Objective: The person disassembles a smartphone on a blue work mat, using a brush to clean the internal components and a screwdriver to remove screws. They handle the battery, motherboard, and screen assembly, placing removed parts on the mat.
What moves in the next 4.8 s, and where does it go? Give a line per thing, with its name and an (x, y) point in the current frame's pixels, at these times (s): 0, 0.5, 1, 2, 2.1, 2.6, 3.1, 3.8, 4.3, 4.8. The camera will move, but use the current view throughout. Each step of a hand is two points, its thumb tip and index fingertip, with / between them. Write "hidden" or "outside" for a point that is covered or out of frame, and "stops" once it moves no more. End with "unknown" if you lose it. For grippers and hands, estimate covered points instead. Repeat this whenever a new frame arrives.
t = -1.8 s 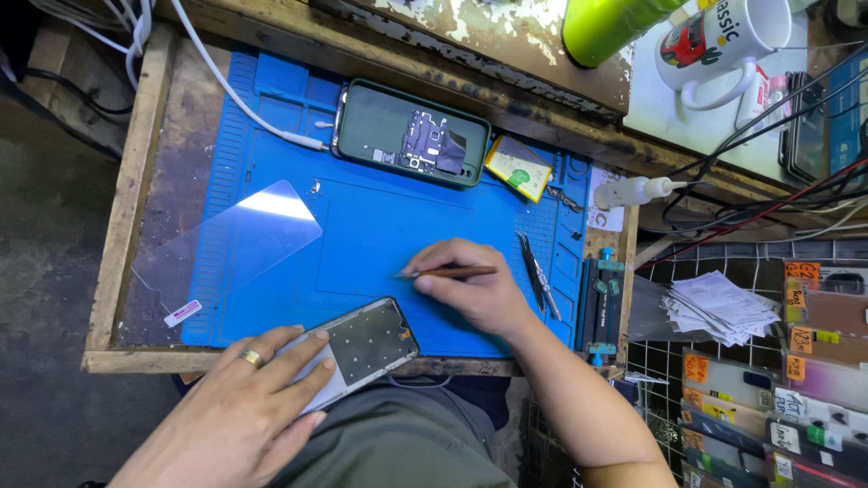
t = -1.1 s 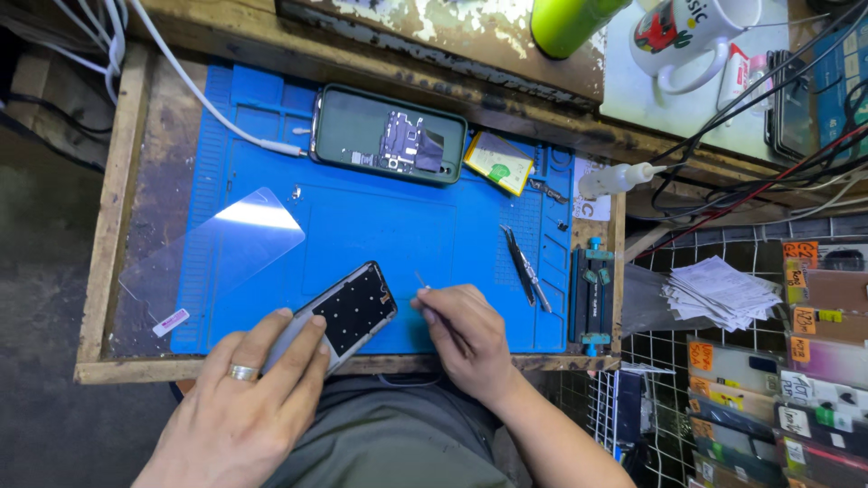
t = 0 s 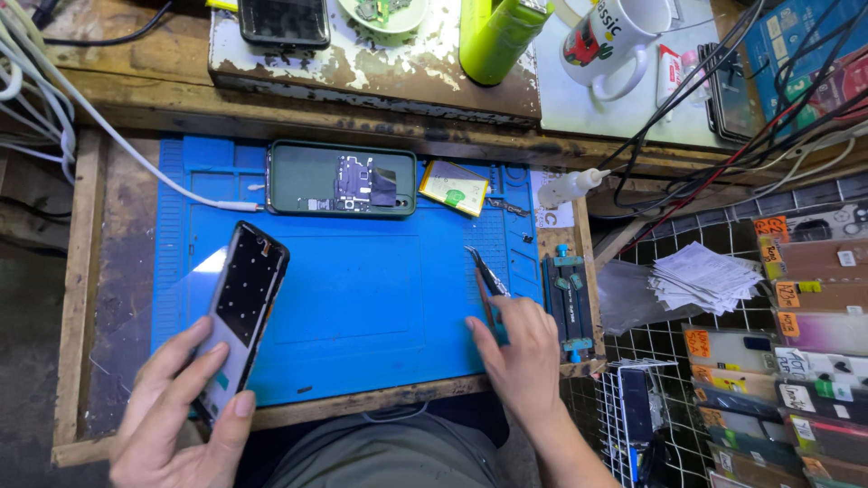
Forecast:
black and silver phone frame: (237, 323) (430, 292) (430, 308) (414, 287) (411, 290) (406, 260) (379, 231) (364, 236) (366, 236) (372, 230)
left hand: (252, 388)/(219, 348) (358, 360)/(333, 306) (265, 319)/(260, 299) (398, 291)/(416, 266) (381, 269)/(422, 253) (378, 228)/(414, 214) (354, 209)/(389, 180) (333, 228)/(364, 191) (362, 210)/(388, 200) (330, 208)/(377, 182)
right hand: (472, 323)/(492, 304) (448, 305)/(446, 268) (451, 315)/(440, 276) (411, 283)/(450, 213) (405, 288)/(440, 214) (434, 292)/(444, 262) (525, 315)/(533, 302) outside outside outside

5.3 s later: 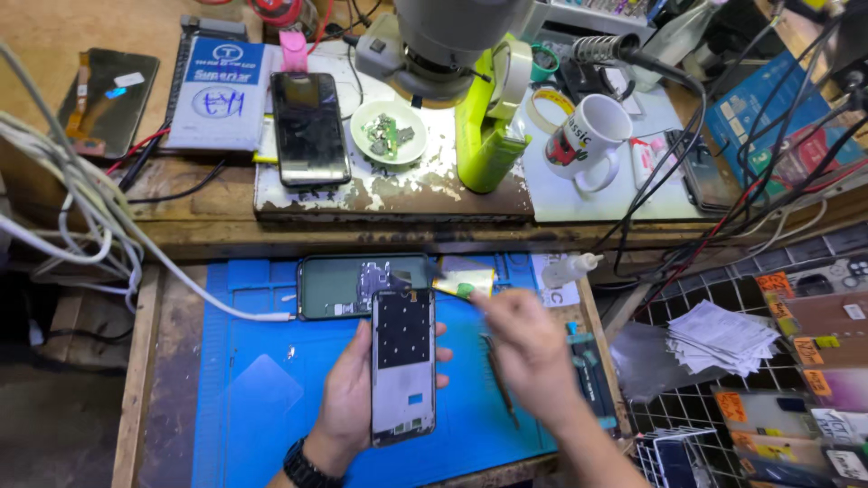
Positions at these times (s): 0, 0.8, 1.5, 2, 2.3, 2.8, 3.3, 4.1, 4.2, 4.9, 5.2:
black and silver phone frame: (403, 366) (383, 364) (384, 364) (382, 357) (366, 347) (353, 337) (348, 340) (368, 346) (370, 353) (380, 361) (385, 367)
black and orange cleaning brush: (458, 287) (435, 295) (407, 312) (404, 347) (391, 403) (408, 400) (451, 368) (446, 369) (466, 353) (464, 300) (479, 308)
left hand: (360, 322)/(423, 311) (341, 317)/(392, 291) (338, 313)/(390, 282) (338, 305)/(406, 305) (320, 299)/(389, 294) (299, 298)/(372, 282) (288, 302)/(359, 277) (324, 294)/(391, 294) (330, 297)/(394, 297) (354, 308)/(407, 310) (356, 307)/(412, 310)
right hand: (494, 321)/(475, 290) (459, 330)/(442, 300) (436, 345)/(412, 315) (449, 365)/(412, 344) (436, 399)/(393, 388) (445, 414)/(410, 401) (476, 390)/(445, 369) (486, 384)/(451, 363) (496, 376)/(461, 351) (499, 338)/(476, 312) (497, 341)/(475, 314)

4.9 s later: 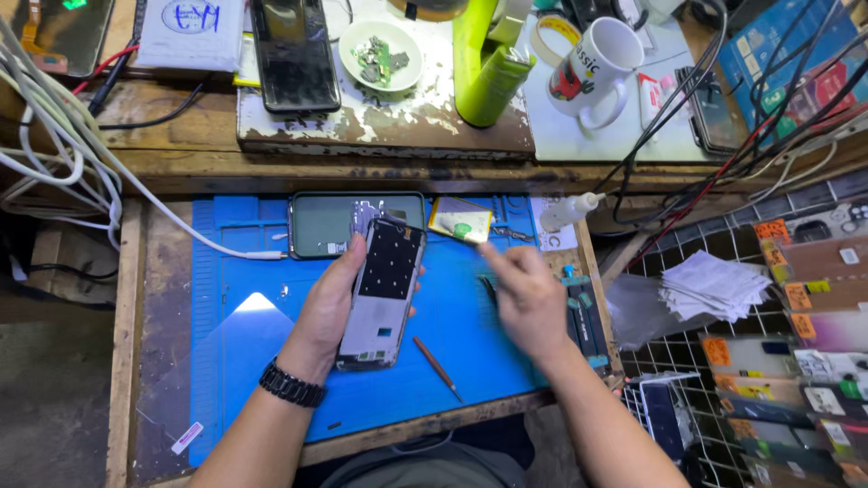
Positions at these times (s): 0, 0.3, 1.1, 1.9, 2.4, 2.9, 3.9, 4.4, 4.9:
black and silver phone frame: (381, 296) (386, 302) (396, 307) (398, 316) (393, 309) (390, 306) (374, 295) (377, 300) (387, 304)
brown-handled precision knife: (437, 367) (437, 367) (437, 367) (437, 367) (437, 367) (437, 367) (437, 367) (428, 375) (473, 251)
black and orange cleaning brush: (468, 243) (484, 251) (465, 267) (433, 270) (427, 265) (411, 295) (476, 287) (505, 355) (505, 355)
left hand: (356, 240)/(409, 248) (359, 239)/(415, 248) (381, 252)/(430, 270) (385, 254)/(431, 270) (360, 243)/(426, 265) (370, 243)/(425, 268) (358, 237)/(412, 251) (357, 238)/(417, 251) (367, 240)/(428, 255)
right hand: (501, 283)/(480, 253) (498, 286)/(479, 256) (482, 292)/(463, 263) (468, 302)/(445, 271) (461, 300)/(433, 271) (454, 328)/(417, 306) (506, 307)/(495, 277) (438, 393)/(435, 368) (473, 259)/(484, 245)

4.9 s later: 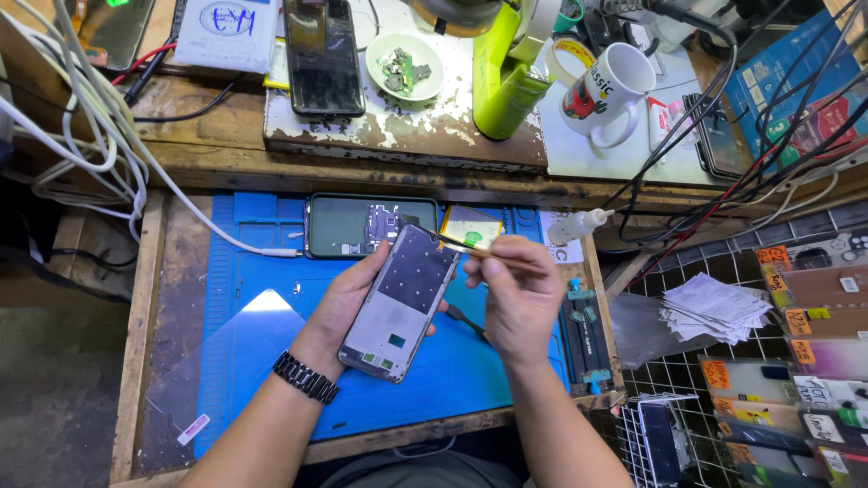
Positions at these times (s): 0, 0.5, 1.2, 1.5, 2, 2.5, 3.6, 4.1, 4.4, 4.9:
black and silver phone frame: (399, 304) (398, 307) (400, 306) (401, 302) (398, 293) (393, 291) (393, 284) stops
brown-handled precision knife: (486, 255) (457, 261) (447, 256) (441, 262) (410, 324) (393, 338) (389, 327) (371, 339) stops
left hand: (382, 240)/(441, 257) (386, 246)/(437, 263) (386, 248)/(432, 263) (385, 247)/(428, 267) (374, 238)/(413, 253) (365, 234)/(420, 247) (360, 230)/(417, 240) stops
right hand: (487, 263)/(497, 249) (445, 263)/(449, 250) (445, 259)/(443, 263) (442, 267)/(442, 271) (402, 320)/(408, 324) (387, 342)/(394, 345) (391, 321)/(401, 334) (381, 346)/(397, 357) stops

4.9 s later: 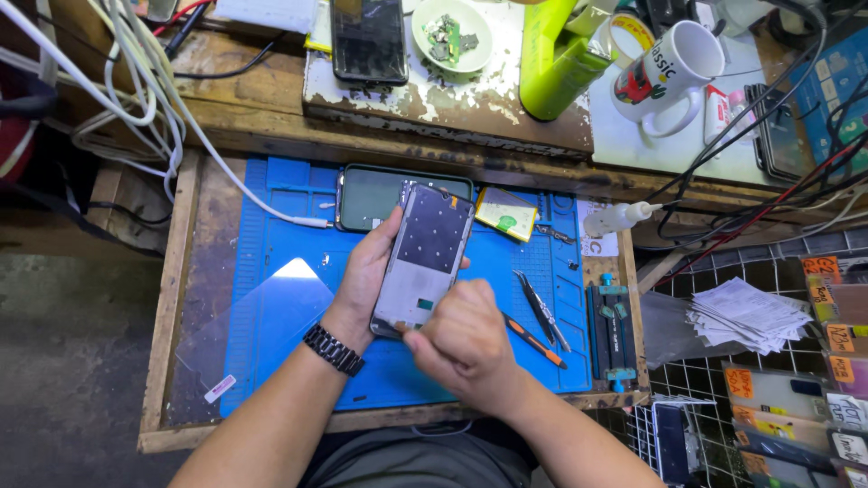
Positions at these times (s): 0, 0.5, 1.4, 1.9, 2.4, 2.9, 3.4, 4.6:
black and silver phone frame: (423, 264) (411, 260) (418, 263) (425, 263) (410, 258) (427, 272) (447, 283) (462, 298)
brown-handled precision knife: (406, 329) (490, 299) (496, 370) stops
black and orange cleaning brush: (523, 335) (525, 330) (527, 324) (438, 330) (477, 322) (506, 265) (517, 240) (542, 278)
left hand: (396, 208)/(451, 220) (376, 202)/(445, 208) (375, 205)/(438, 205) (385, 211)/(433, 191) (363, 205)/(425, 196) (388, 219)/(432, 193) (409, 225)/(458, 208) (448, 269)/(452, 210)
right hand: (408, 336)/(425, 340) (485, 309)/(484, 303) (525, 329)/(517, 309) (459, 357)/(435, 335) (474, 336)/(458, 310) (498, 294)/(486, 266) (509, 260)/(502, 230) (535, 287)/(538, 261)

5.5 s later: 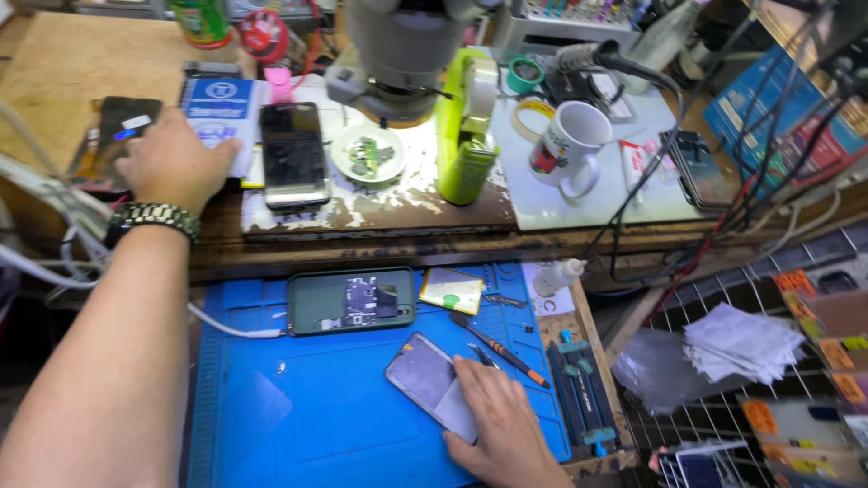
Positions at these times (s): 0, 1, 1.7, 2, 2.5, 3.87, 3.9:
black and silver phone frame: (437, 388) (468, 392) (478, 402) stops
blue and white LCD sleeve: (217, 122) (229, 184) (425, 380) (449, 442) (331, 379) (239, 143) (239, 143)
replacement phone screen with flex cable: hidden hidden (395, 308) (481, 389) (608, 369) (520, 427) (520, 429)
left hand: (235, 146)/(170, 122) (210, 233)/(184, 197) (418, 419)/(401, 372) (405, 466)/(417, 416) (305, 413)/(276, 367) outside/(476, 403) outside/(479, 404)
right hand: (449, 437)/(459, 358) (463, 422)/(472, 371) (448, 446)/(456, 397) (500, 402)/(489, 383) (679, 360)/(674, 347) (510, 464)/(536, 366) (505, 472)/(533, 371)

